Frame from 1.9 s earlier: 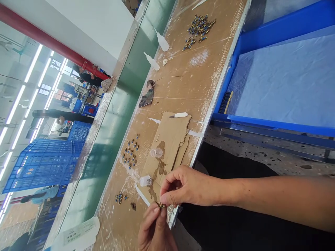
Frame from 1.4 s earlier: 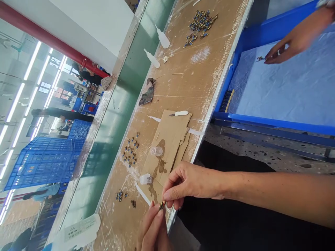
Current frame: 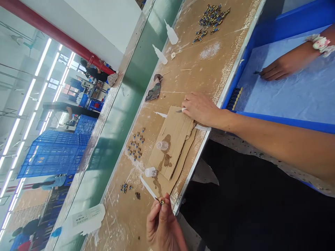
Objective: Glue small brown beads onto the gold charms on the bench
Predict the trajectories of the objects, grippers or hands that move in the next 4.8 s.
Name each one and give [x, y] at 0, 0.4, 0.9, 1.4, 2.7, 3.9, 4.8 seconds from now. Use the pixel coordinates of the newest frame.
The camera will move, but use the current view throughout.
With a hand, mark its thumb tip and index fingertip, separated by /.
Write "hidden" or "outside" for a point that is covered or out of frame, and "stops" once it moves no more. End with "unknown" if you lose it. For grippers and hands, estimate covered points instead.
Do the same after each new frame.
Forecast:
gold and blue charm: [161, 202] [166, 204] [170, 214] [171, 218] [169, 219] [163, 216] [154, 157]
small knife with white handle: [182, 110] [175, 193] [171, 220] [171, 223] [173, 225] [171, 184] [182, 108]
left hand: [163, 208]/[156, 208] [169, 211]/[162, 214] [175, 221]/[170, 224] [176, 225]/[171, 230] [175, 226]/[171, 231] [168, 221]/[160, 225] [153, 163]/[147, 161]
right hand: [183, 109]/[185, 111] [177, 183]/[178, 188] [176, 222]/[185, 220] [175, 223]/[190, 219] [177, 227]/[193, 222] [176, 184]/[183, 193] [180, 113]/[178, 116]

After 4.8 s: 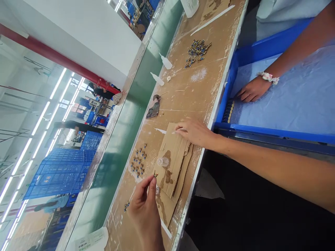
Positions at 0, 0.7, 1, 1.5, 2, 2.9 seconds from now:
gold and blue charm: [155, 175] [159, 159] stops
left hand: [155, 181]/[150, 179] [157, 160]/[155, 161] stops
right hand: [178, 131]/[176, 134] [179, 123]/[180, 127] stops

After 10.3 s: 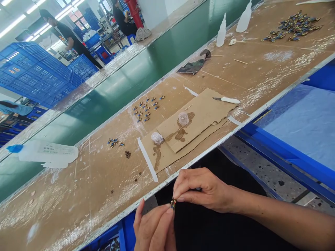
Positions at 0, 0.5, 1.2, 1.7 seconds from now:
left hand: [166, 210]/[172, 213] [167, 210]/[164, 204] [161, 209]/[165, 208] [160, 209]/[163, 204]
right hand: [179, 202]/[175, 203] [176, 195]/[171, 195] [180, 202]/[175, 200] [183, 197]/[176, 195]

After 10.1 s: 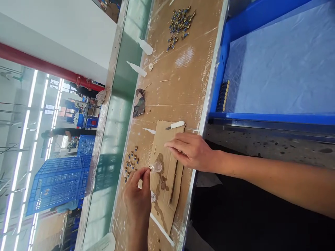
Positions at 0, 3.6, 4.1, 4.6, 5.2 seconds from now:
gold and blue charm: [150, 169] hidden outside stops

